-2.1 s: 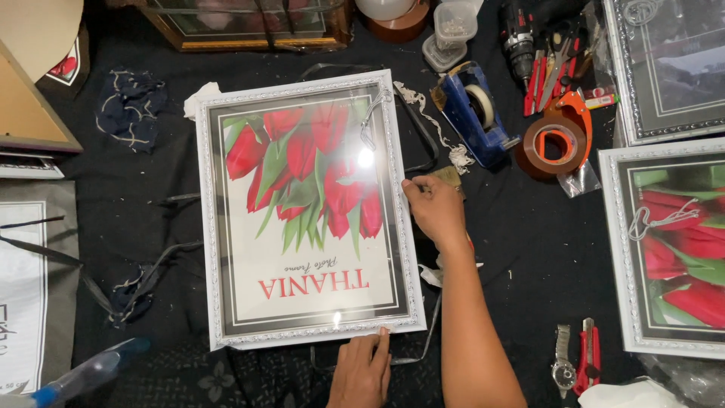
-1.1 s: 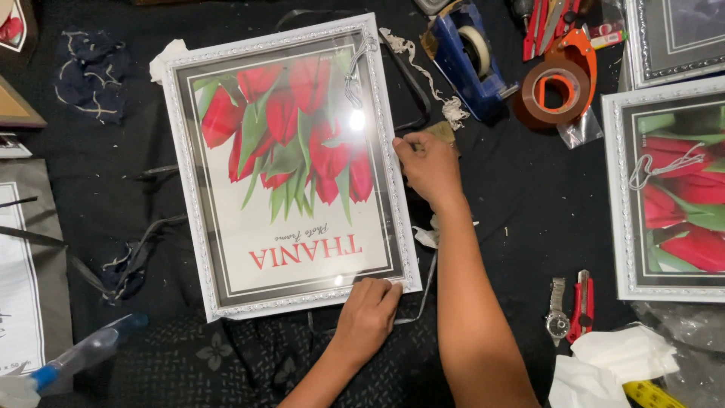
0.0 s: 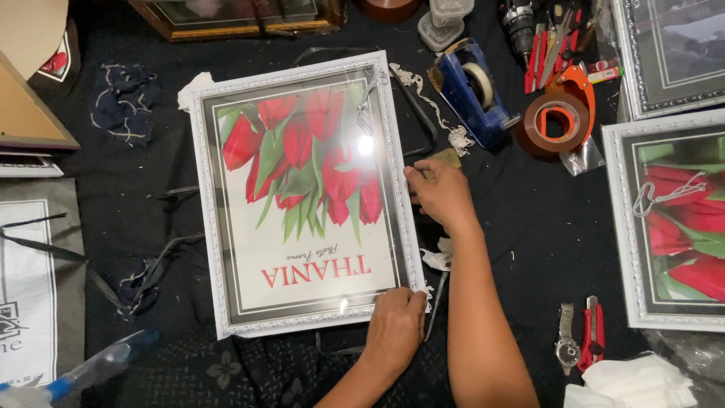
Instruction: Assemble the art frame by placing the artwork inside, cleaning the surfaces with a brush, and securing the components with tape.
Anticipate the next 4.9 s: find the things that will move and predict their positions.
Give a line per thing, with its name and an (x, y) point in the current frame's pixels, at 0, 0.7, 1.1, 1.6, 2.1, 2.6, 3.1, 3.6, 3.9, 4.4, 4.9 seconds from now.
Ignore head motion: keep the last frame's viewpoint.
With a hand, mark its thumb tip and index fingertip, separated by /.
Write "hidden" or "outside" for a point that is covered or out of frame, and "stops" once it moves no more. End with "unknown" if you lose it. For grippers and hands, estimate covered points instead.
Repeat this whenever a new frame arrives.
small white tissue wad: (425, 296) (424, 278) hidden hidden hidden hidden (210, 78) (213, 169) (215, 226) (218, 323) (221, 329)
left hand: (415, 301)/(417, 305) (413, 290)/(418, 293) (404, 232)/(404, 235) (386, 103)/(385, 108) (376, 59)/(378, 64) (327, 68)/(331, 73) (205, 93)/(213, 91) (194, 126)/(199, 125) (204, 221)/(211, 211) (226, 336)/(223, 330) (243, 349)/(222, 330)
right hand: (407, 169)/(412, 168) (410, 168)/(412, 167) (418, 150)/(417, 167) (409, 150)/(415, 166) (401, 161)/(413, 169) (396, 161)/(411, 169) (393, 156)/(410, 169) (395, 154)/(410, 167) (395, 156)/(409, 169) (402, 163)/(405, 175) (400, 168)/(410, 172)

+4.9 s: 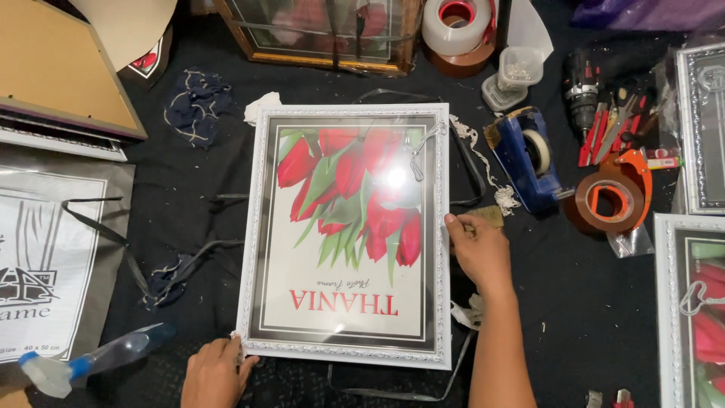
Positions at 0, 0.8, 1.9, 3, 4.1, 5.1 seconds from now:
small white tissue wad: (236, 337) (239, 348) (415, 367) hidden hidden hidden
left hand: (252, 362)/(237, 338) (250, 357)/(239, 369) (417, 371)/(413, 363) (440, 371)/(444, 362) (418, 394)/(421, 385) (442, 206)/(446, 202)
right hand: (450, 217)/(456, 221) (438, 226)/(454, 225) (440, 226)/(454, 223) (442, 226)/(455, 222) (442, 225)/(455, 222) (469, 211)/(471, 210)

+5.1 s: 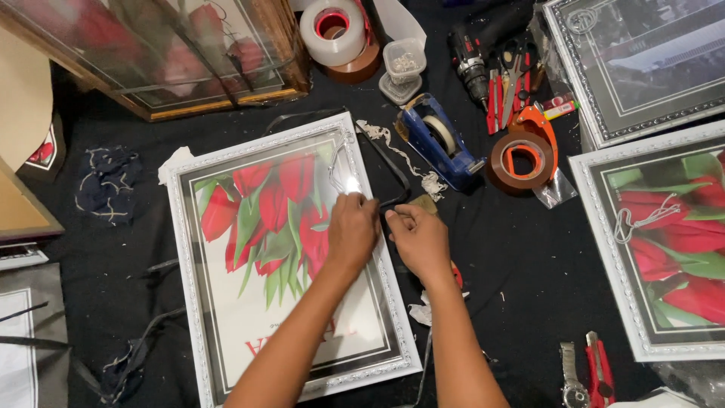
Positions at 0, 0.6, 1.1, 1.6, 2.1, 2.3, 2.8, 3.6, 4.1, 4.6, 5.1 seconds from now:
small white tissue wad: hidden hidden hidden hidden hidden hidden (329, 376) (276, 404) (339, 367) (318, 352) hidden
left hand: (373, 213)/(376, 207) (332, 113)/(331, 115) (231, 149)/(234, 147) (165, 177)/(168, 176) (192, 333)/(193, 331) outside/(205, 401) (328, 387)/(330, 385) outside/(273, 403) (339, 374)/(338, 367) (314, 355)/(315, 356) (318, 326)/(320, 325)
right hand: (389, 213)/(396, 211) (383, 216)/(392, 213) (379, 222)/(389, 217) (374, 225)/(386, 221) stops

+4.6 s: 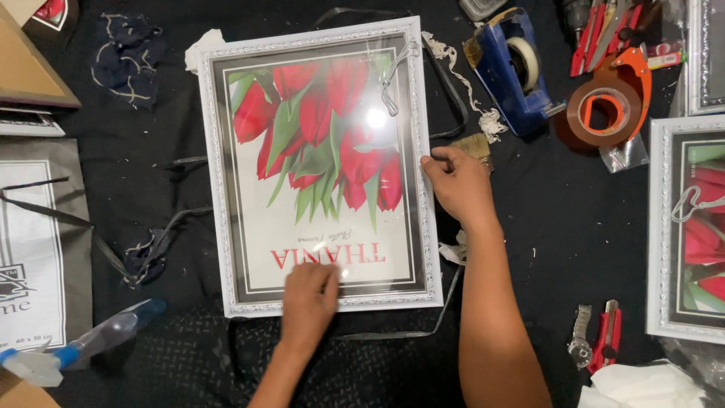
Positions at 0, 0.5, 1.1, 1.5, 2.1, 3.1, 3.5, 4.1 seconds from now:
left hand: (336, 272)/(337, 273) (343, 246)/(345, 245) (275, 237)/(277, 232) (360, 217)/(363, 215) (243, 186)/(241, 182) (234, 160)/(234, 154) (367, 145)/(367, 137) (229, 124)/(230, 122)
right hand: (425, 159)/(432, 153) (423, 158)/(433, 153) (425, 158)/(433, 154) (424, 156)/(433, 154) (424, 142)/(424, 151) (415, 138)/(421, 147) (418, 135)/(423, 146) (412, 139)/(421, 149)

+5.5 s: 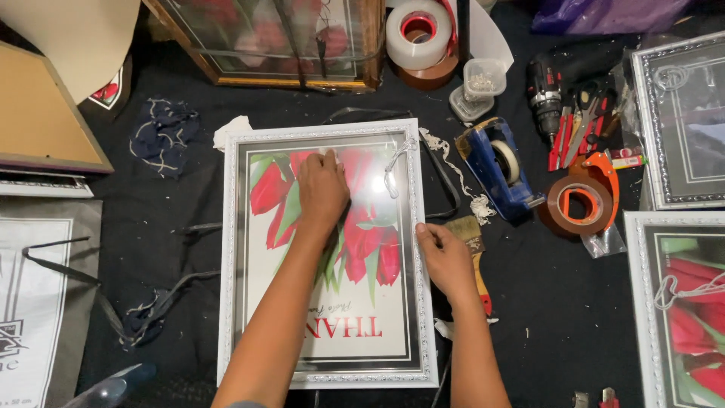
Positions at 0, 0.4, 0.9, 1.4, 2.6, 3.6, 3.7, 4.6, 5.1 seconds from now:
small white tissue wad: (333, 153) (280, 157) (247, 150) (240, 139) (265, 140) hidden hidden (401, 120) (325, 127)
left hand: (340, 167)/(332, 155) (282, 165)/(273, 154) (246, 155)/(241, 155) (236, 142)/(236, 137) (262, 141)/(264, 135) (392, 129)/(394, 125) (405, 128)/(407, 124) (401, 119)/(401, 121) (322, 128)/(322, 128)

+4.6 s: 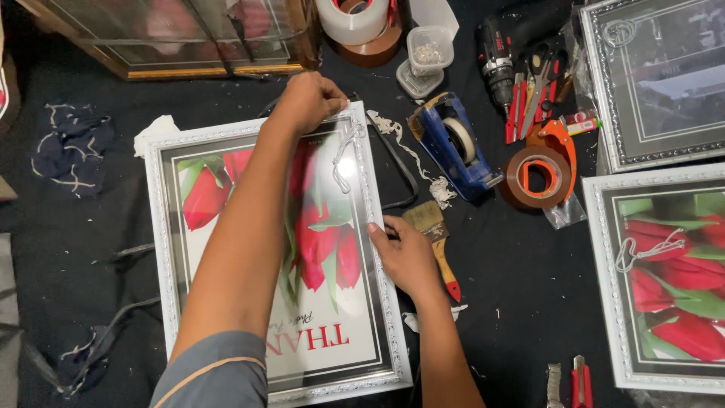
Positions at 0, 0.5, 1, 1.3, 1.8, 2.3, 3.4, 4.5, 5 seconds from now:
white photo frame with red tulip print: (274, 252) (275, 258) (276, 258) (276, 259) (276, 258) (291, 257) (289, 258) (285, 253) (286, 251)
small white tissue wad: (344, 104) (260, 119) (169, 131) (155, 131) (140, 135) hidden (172, 363) hidden (309, 401)
left hand: (345, 103)/(345, 105) (255, 120)/(257, 120) (166, 132)/(167, 135) (155, 131)/(151, 129) (138, 137)/(136, 138) (152, 163)/(152, 164) (170, 370)/(171, 366) outside (311, 407)/outside
right hand: (371, 226)/(379, 220) (372, 228)/(378, 224) (371, 229)/(378, 226) (367, 228)/(381, 225) (362, 227)/(377, 223) (363, 232)/(380, 226) (370, 239)/(389, 229) (375, 250)/(397, 235) (381, 253)/(400, 240)

